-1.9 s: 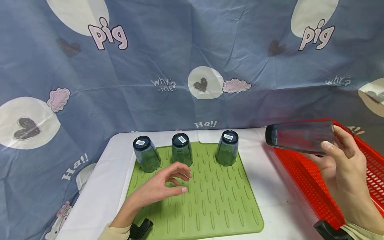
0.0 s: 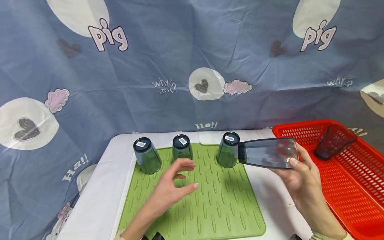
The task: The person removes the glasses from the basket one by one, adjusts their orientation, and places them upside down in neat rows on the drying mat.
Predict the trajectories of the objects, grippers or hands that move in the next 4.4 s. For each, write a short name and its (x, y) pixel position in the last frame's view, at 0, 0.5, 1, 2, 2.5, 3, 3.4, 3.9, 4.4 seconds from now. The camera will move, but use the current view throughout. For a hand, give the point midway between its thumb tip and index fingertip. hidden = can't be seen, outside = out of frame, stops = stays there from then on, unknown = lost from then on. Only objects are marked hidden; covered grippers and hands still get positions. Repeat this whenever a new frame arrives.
dark blue translucent glass: (268, 153) (259, 158) (249, 164) (232, 179) (229, 180) (227, 180) (222, 181) (221, 180) (216, 176)
left hand: (193, 173) (196, 173) (201, 176) (209, 181) (209, 181) (207, 182) (204, 183) (201, 182) (196, 179)
right hand: (285, 150) (274, 154) (265, 159) (246, 171) (242, 174) (240, 175) (237, 176) (239, 175) (246, 171)

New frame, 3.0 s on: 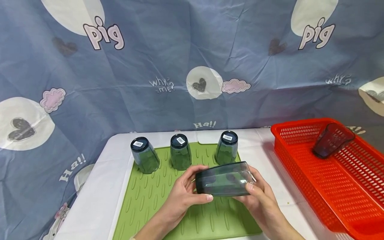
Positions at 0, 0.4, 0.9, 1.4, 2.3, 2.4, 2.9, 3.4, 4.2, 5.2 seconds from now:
dark blue translucent glass: (225, 180) (220, 180) (219, 180) (214, 176) (205, 172) (204, 172) (202, 172) (199, 173) (193, 175) (179, 173)
left hand: (205, 182) (201, 183) (199, 182) (194, 178) (188, 173) (188, 173) (184, 171) (181, 170) (179, 171) (169, 167)
right hand: (238, 174) (235, 176) (237, 174) (244, 171) (251, 163) stops

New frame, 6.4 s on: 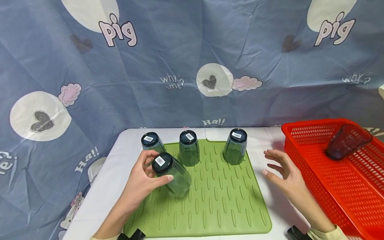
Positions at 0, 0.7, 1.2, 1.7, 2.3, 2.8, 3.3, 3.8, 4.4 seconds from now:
dark blue translucent glass: (172, 174) (158, 178) (151, 180) (146, 185) (147, 190) stops
left hand: (161, 166) (150, 170) (142, 172) (138, 177) (139, 181) (137, 180) (137, 180) (136, 176) (127, 158)

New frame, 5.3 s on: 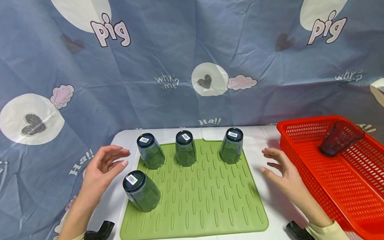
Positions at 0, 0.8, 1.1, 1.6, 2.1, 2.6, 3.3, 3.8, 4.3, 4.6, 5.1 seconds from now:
left hand: (120, 156) (128, 158) (134, 161) (142, 165) (150, 169) (157, 173) (172, 183) (179, 189) (182, 195) (185, 196) (187, 198)
right hand: (258, 159) (259, 161) (266, 164) (285, 165) (301, 156) (313, 144) (334, 126) (346, 121) (348, 122) (347, 124) (343, 127)

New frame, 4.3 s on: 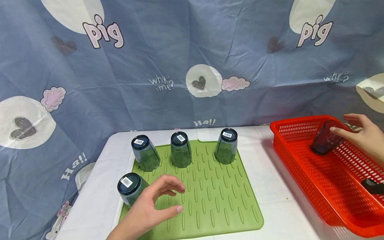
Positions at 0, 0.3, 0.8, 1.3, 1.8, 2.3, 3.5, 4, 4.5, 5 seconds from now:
dark blue translucent glass: (329, 137) (329, 137) (330, 138) (329, 137) (329, 138) (329, 137) (328, 131) (327, 129) (323, 125) (323, 122)
right hand: (337, 121) (336, 122) (332, 126) (330, 128) (331, 128) (332, 128) (332, 120) (331, 117) (330, 115) (331, 111)

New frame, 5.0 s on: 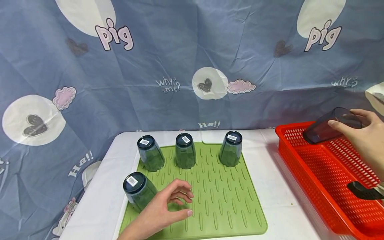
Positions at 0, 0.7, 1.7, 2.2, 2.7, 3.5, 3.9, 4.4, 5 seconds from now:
dark blue translucent glass: (330, 126) (326, 125) (319, 125) (316, 128) (311, 132) (297, 139) (287, 142) (279, 146) (272, 149)
right hand: (339, 116) (336, 115) (333, 118) (333, 123) (333, 128) (318, 134) (307, 137) (299, 140) (291, 142)

